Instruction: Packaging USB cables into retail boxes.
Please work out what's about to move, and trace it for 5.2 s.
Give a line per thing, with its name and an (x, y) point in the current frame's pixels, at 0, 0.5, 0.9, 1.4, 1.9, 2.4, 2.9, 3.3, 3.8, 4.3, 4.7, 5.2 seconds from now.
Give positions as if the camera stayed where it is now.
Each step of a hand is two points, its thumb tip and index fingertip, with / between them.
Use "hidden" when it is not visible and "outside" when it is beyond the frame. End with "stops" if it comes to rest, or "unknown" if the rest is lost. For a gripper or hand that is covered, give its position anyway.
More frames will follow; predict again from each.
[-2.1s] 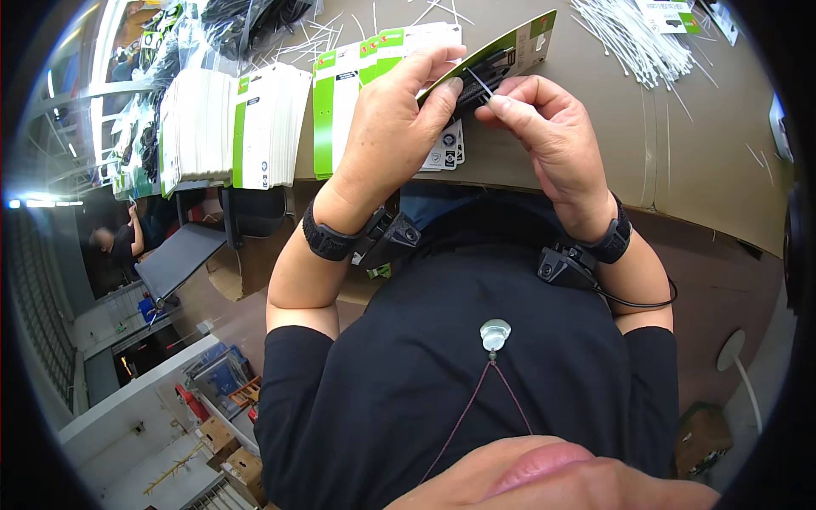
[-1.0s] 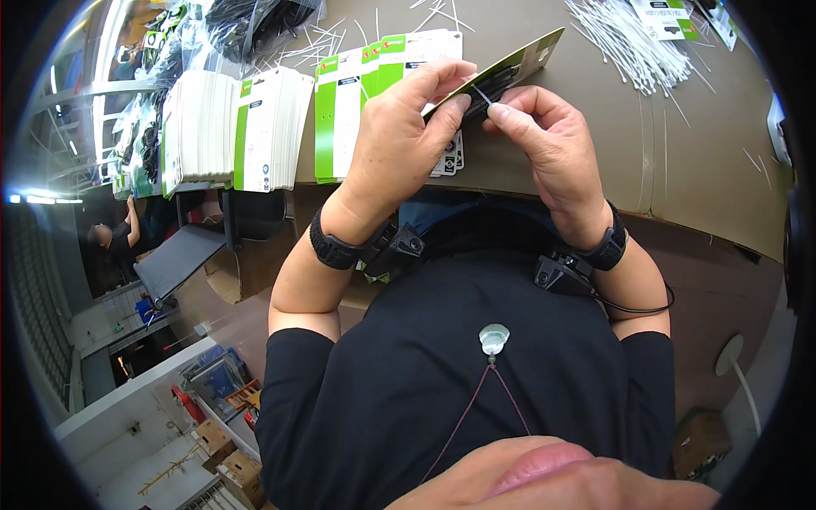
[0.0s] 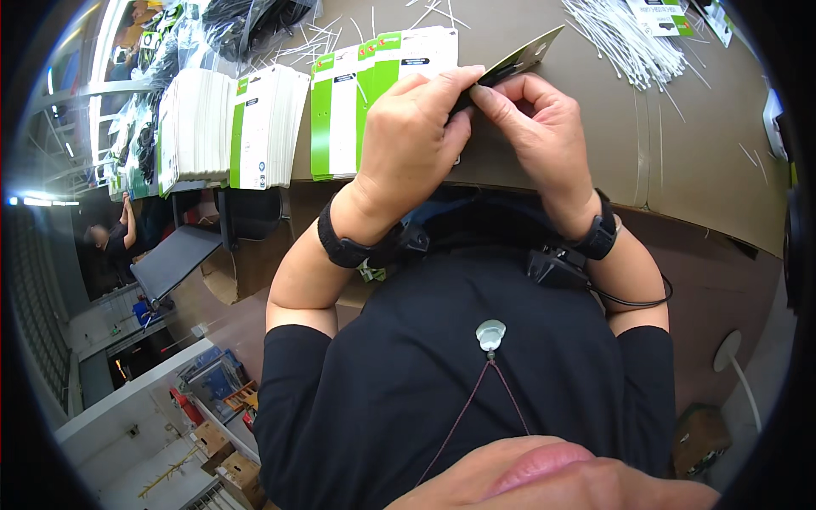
green-white retail card with coiled black cable: (505, 69) (469, 73) (440, 78) (449, 104) (447, 109) (451, 111) (448, 111) (446, 110) (447, 110) (470, 121) (494, 131) (489, 123)
white zip tie: (450, 78) (426, 70) (407, 64) (424, 90) (419, 92) (421, 95) (417, 96) (417, 94) (418, 94) (419, 104) (440, 117) (440, 105)
left hand: (466, 111)/(481, 73) (459, 120)/(489, 90) (408, 84)/(404, 52) (430, 104)/(424, 81) (431, 110)/(419, 85) (438, 116)/(415, 90) (426, 113)/(407, 85) (426, 112)/(405, 84) (425, 107)/(412, 86) (411, 124)/(417, 80) (431, 144)/(452, 91) (431, 119)/(447, 83)
right hand: (485, 94)/(487, 100) (477, 60)/(470, 48) outside (426, 134)/(435, 63) (468, 85)/(464, 47) (455, 87)/(452, 70) (452, 84)/(448, 71) (468, 95)/(465, 78) (435, 136)/(440, 83) (538, 66)/(522, 50) (531, 132)/(503, 98) (515, 97)/(490, 80)

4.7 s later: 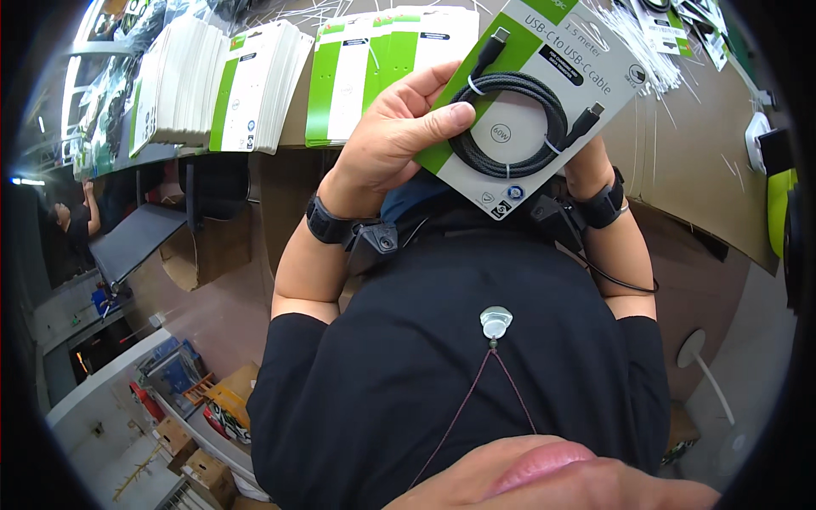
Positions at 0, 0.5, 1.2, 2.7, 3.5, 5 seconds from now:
green-white retail card with coiled black cable: (523, 108) (513, 101) (429, 59) (454, 64) (437, 39) (405, 60)
white zip tie: (474, 85) (469, 76) (458, 54) (415, 53) (398, 34) (422, 81)
white zip tie: hidden hidden hidden hidden (594, 56) (484, 88)
left hand: (468, 109)/(484, 65) (464, 86)/(475, 58) (415, 60)/(477, 67) (440, 78)/(437, 42) (396, 58)/(428, 38) (386, 58)/(434, 53)
right hand: (554, 115)/(530, 80) (539, 82)/(514, 62) (519, 47)/(503, 29) (635, 39)/(635, 31) (603, 42)/(589, 35) (506, 97)/(505, 91)

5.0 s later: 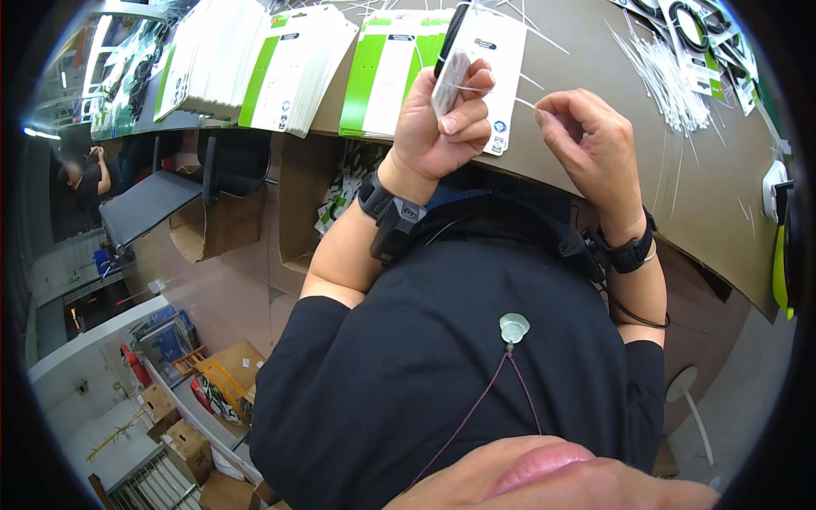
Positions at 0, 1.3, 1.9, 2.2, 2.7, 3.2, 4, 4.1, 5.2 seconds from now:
green-white retail card with coiled black cable: (453, 64) (508, 28) (613, 132) (529, 28) (516, 27) (616, 145) (493, 25) (504, 24) (530, 47)
white zip tie: (467, 87) (468, 57) (456, 76) (489, 73) (475, 70) (452, 82) (440, 31) (445, 15) (472, 28)
white zip tie: (525, 103) (516, 76) (520, 80) (523, 82) (514, 78) (514, 79) (514, 80) (511, 80) (534, 98)
left hand: (433, 58)/(482, 61) (496, 80)/(463, 40) (510, 114)/(506, 81) (503, 91)/(481, 54) (496, 88)/(470, 50) (512, 109)/(504, 92) (488, 77)/(468, 32) (473, 55)/(466, 12) (505, 83)/(501, 27)
right hand: (545, 115)/(545, 109) (532, 90)/(529, 98) (539, 83)/(530, 76) (535, 77)/(539, 57) (533, 85)/(544, 69) (554, 144)/(550, 147) (593, 64)/(582, 46) (579, 65)/(565, 47) (555, 111)/(546, 82)

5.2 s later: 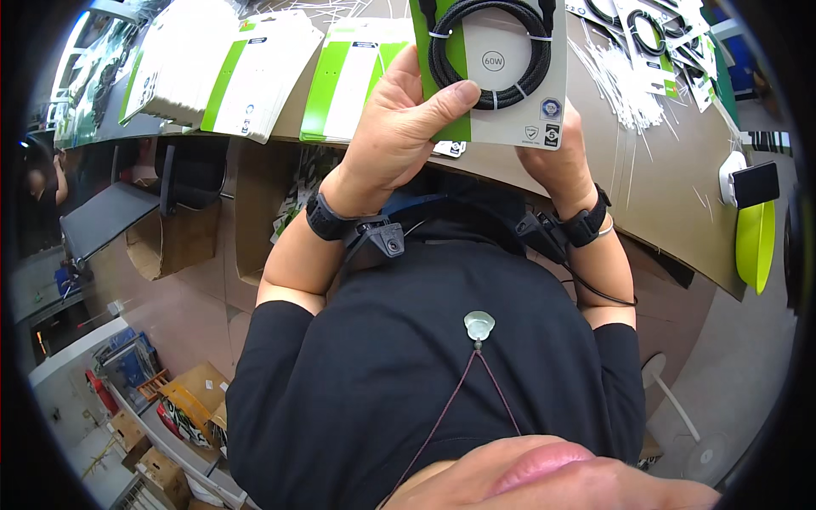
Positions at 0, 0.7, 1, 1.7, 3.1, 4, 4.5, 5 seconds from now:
green-white retail card with coiled black cable: (492, 54) (396, 50) (397, 44) outside hidden hidden hidden hidden
left hand: (468, 85)/(467, 34) (399, 50)/(450, 52) (403, 50)/(457, 59) (437, 137)/(433, 91) (440, 113)/(436, 91) unknown
right hand: (513, 114)/(504, 86) (489, 111)/(497, 81) (511, 103)/(514, 75) (688, 10)/outside unknown

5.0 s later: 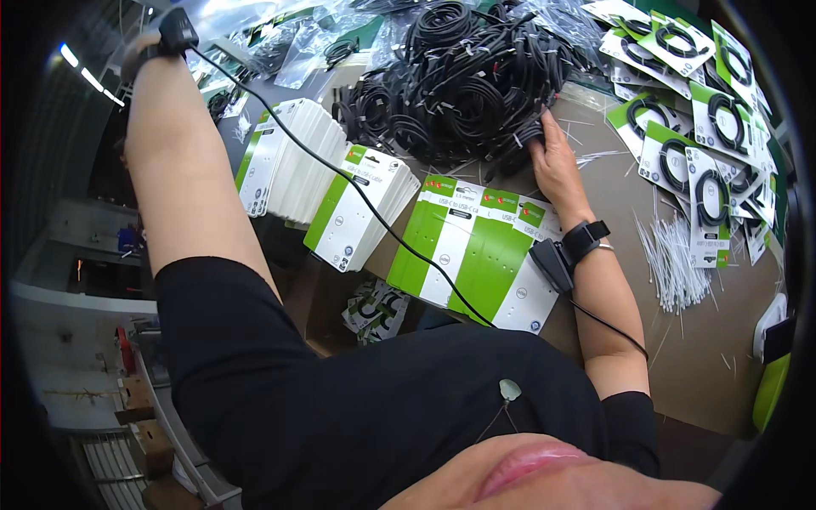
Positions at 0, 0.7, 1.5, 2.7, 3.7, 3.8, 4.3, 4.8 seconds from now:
clear plastic bag: (242, 23) (263, 123) (332, 274) stops
heap of coiled black cables: (459, 87) (441, 102) (448, 101) (484, 181) stops
coiled black USB cable: hidden hidden hidden (416, 173) (532, 308) (529, 284) (546, 303) (557, 342)
left hand: outside (285, 17)/(280, 24) (313, 62)/(307, 64) (438, 193)/(444, 175) (523, 321)/(535, 312) (531, 315)/(540, 305) (526, 322)/(543, 329) (511, 299)/(535, 349)
right hand: (521, 138)/(529, 102) (536, 148)/(534, 106) (526, 165)/(529, 119) (573, 166)/(577, 139) (568, 318)/(581, 282) (552, 324)/(563, 288) (574, 303)/(558, 279) (615, 323)/(573, 295)

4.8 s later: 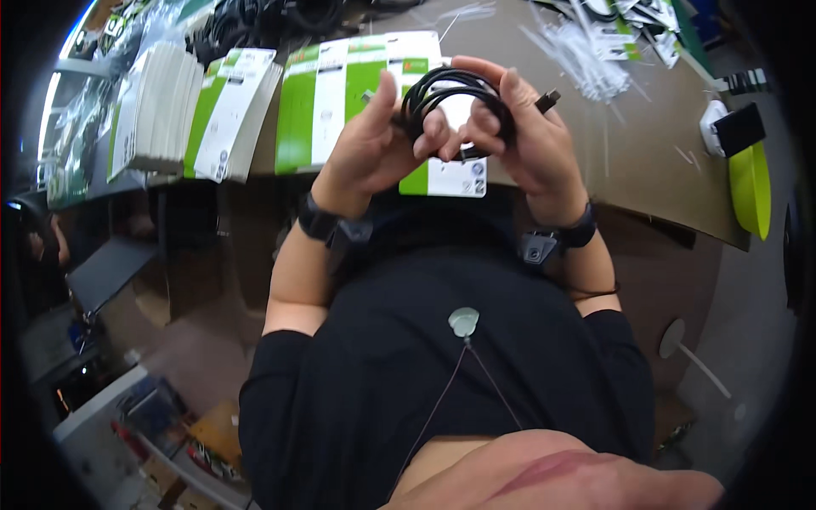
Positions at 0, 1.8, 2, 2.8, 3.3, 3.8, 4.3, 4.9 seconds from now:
coiled black USB cable: (456, 112) (487, 88) (477, 83) (436, 112) (439, 132) (447, 130) (444, 128) (442, 126)
right hand: (517, 67)/(457, 65) (521, 67)/(492, 53) (518, 59)/(491, 45) (480, 72)/(437, 64) (467, 86)/(435, 96) (472, 79)/(439, 88) (460, 90)/(438, 96) (462, 87)/(434, 89)

